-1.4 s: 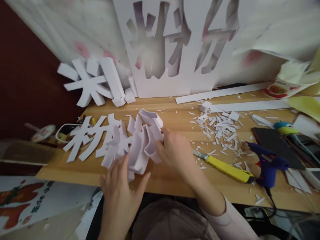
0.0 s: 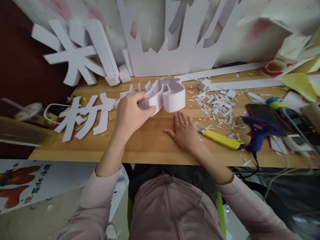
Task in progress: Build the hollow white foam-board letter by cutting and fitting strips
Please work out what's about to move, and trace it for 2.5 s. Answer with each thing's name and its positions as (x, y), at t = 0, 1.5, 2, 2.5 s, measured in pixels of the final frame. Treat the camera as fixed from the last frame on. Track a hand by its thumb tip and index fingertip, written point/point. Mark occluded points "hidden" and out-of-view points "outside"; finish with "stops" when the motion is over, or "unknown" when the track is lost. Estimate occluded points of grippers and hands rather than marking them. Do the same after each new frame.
hollow white foam-board letter: (155, 97) (160, 94) (168, 114) (166, 115)
left hand: (153, 107)/(149, 103) (162, 109)/(159, 109) (170, 136)/(171, 137) (176, 142)/(169, 130)
right hand: (165, 130)/(176, 115) (192, 120)/(191, 117) unknown

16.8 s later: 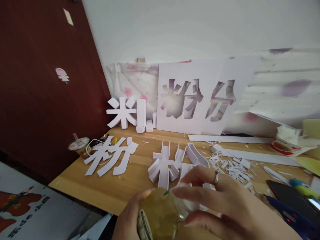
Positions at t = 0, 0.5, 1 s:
plastic bottle of yellowish drink: (161, 215) (163, 216) (154, 216)
right hand: (187, 211)/(172, 195) (180, 197)/(193, 202) (168, 201)/(182, 210)

